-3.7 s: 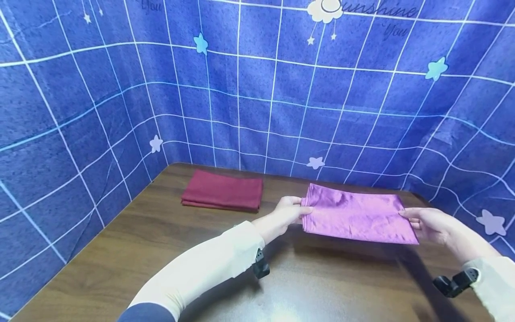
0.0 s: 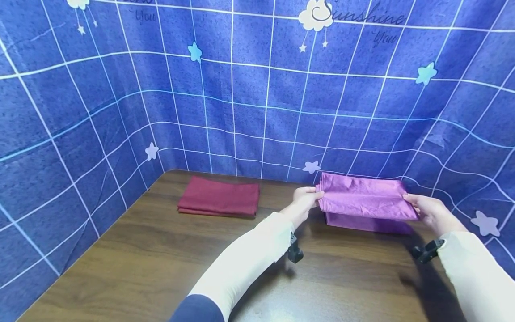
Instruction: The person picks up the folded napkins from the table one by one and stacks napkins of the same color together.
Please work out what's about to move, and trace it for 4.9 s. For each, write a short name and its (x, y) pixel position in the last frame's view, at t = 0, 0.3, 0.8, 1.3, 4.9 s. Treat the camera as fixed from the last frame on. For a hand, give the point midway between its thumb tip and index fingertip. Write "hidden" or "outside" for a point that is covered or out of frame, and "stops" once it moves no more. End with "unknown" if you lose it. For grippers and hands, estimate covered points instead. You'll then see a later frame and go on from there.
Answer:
shiny purple folded napkin: (366, 197) (368, 198) (366, 199) (366, 205) (364, 215)
left hand: (318, 192) (320, 193) (321, 196) (323, 200) (315, 210)

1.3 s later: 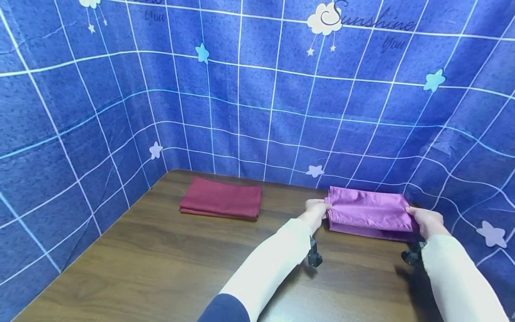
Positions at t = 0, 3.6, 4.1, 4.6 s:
left hand: (326, 204) (319, 215) (311, 208) (298, 202)

